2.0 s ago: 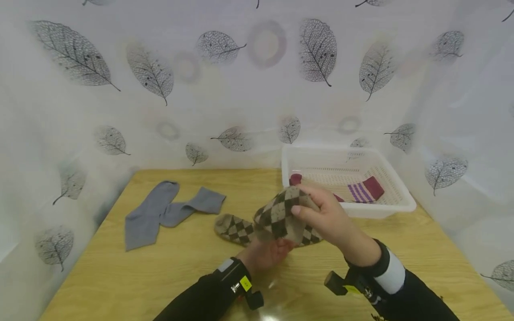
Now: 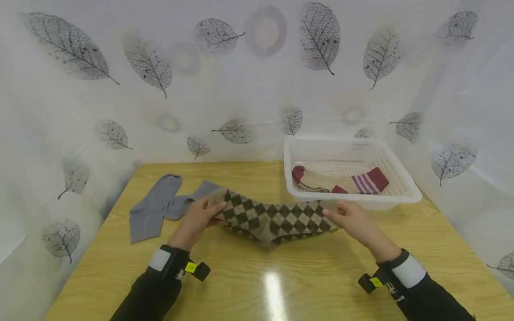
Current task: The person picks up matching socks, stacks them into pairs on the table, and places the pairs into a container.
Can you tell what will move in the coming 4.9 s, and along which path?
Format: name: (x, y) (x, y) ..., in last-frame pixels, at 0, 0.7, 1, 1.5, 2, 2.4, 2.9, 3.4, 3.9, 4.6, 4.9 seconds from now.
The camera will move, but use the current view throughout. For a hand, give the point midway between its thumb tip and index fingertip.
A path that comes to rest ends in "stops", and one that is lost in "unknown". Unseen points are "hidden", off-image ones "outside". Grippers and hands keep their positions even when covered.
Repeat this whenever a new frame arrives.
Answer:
left hand: (224, 202) (231, 218) (229, 219) (225, 210) (255, 224) (254, 228) (252, 227) (252, 226) (251, 225) (258, 244) (256, 248)
right hand: (333, 214) (320, 218) (316, 215) (319, 217) (282, 235) (280, 235) (281, 232) (278, 231) (280, 231) (275, 239) (275, 245)

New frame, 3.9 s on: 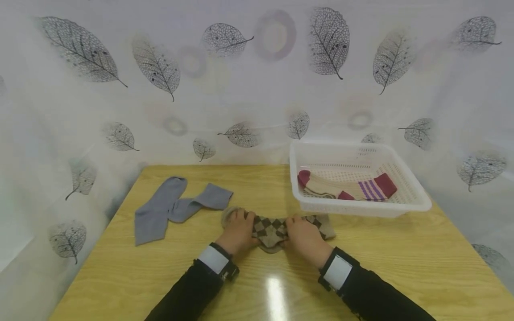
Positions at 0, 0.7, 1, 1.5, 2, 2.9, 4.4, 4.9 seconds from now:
brown argyle sock: (271, 230) (274, 227) (274, 227) (274, 227) (274, 227) (276, 230) (281, 231) (294, 227)
left hand: (256, 230) (264, 249) (261, 253) (257, 250) (258, 249) (251, 225) (232, 219) (240, 209)
right hand: (285, 236) (280, 245) (280, 251) (284, 254) (283, 256) (300, 233) (330, 228) (358, 222)

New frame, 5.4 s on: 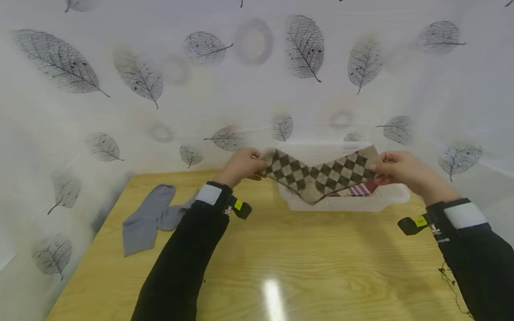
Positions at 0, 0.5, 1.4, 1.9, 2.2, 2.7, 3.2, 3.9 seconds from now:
brown argyle sock: (316, 178) (340, 175) (336, 181) (330, 180) (321, 179) stops
brown argyle sock: (318, 189) (338, 186) hidden hidden hidden hidden hidden hidden
gray sock: (175, 216) (175, 216) (175, 216) (175, 216) (175, 216) (190, 203) (214, 209) (247, 223)
left hand: (268, 165) (299, 160) (300, 177) (302, 173) (271, 182) (183, 207) (219, 226) (218, 229)
right hand: (371, 169) (384, 161) (374, 180) unknown

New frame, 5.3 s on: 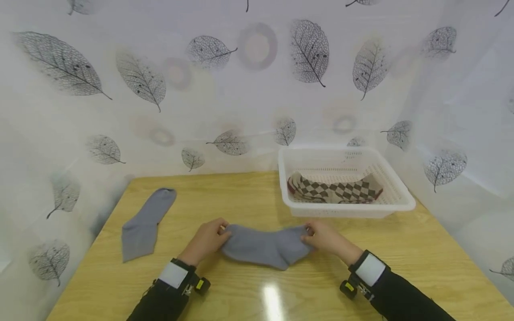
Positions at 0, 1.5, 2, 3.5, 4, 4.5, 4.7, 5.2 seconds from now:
gray sock: (267, 247) (241, 240) (241, 240) (241, 240) (241, 240) (241, 240) hidden hidden
gray sock: (145, 224) (167, 217) (223, 219) (283, 242) (292, 244) (282, 244) (273, 246) (266, 248)
left hand: (229, 233) (163, 227) (224, 210) (269, 253) (284, 257) (265, 245) (244, 232) (231, 228)
right hand: (302, 239) (304, 244) (281, 242) (303, 213) (302, 217) (306, 218) (304, 223) (297, 241)

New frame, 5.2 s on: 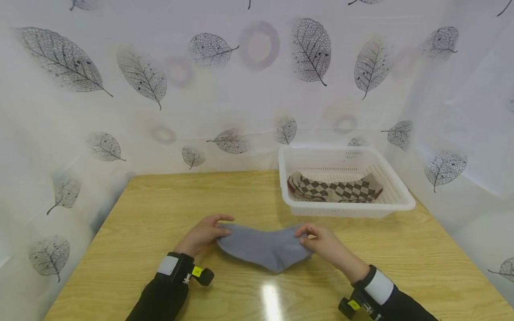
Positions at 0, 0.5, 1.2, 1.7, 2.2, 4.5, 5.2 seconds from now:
gray sock: hidden hidden hidden (259, 261) (281, 224) hidden hidden
gray sock: (266, 246) (266, 247) (266, 246) (272, 245) (301, 210) (327, 188) (325, 187)
left hand: (231, 226) (232, 230) (226, 237) (234, 232) (255, 194) (312, 193) (309, 181)
right hand: (297, 240) (295, 243) (302, 253) (307, 244) (341, 205) (342, 194) (335, 190)

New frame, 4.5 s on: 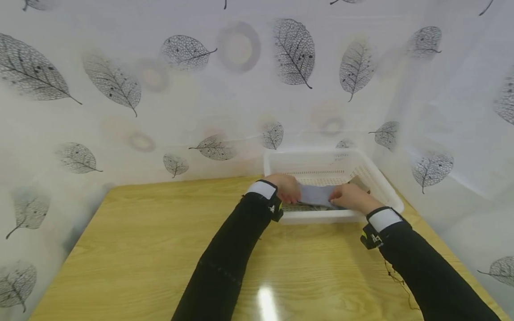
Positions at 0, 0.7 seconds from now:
left hand: (300, 200) (296, 188)

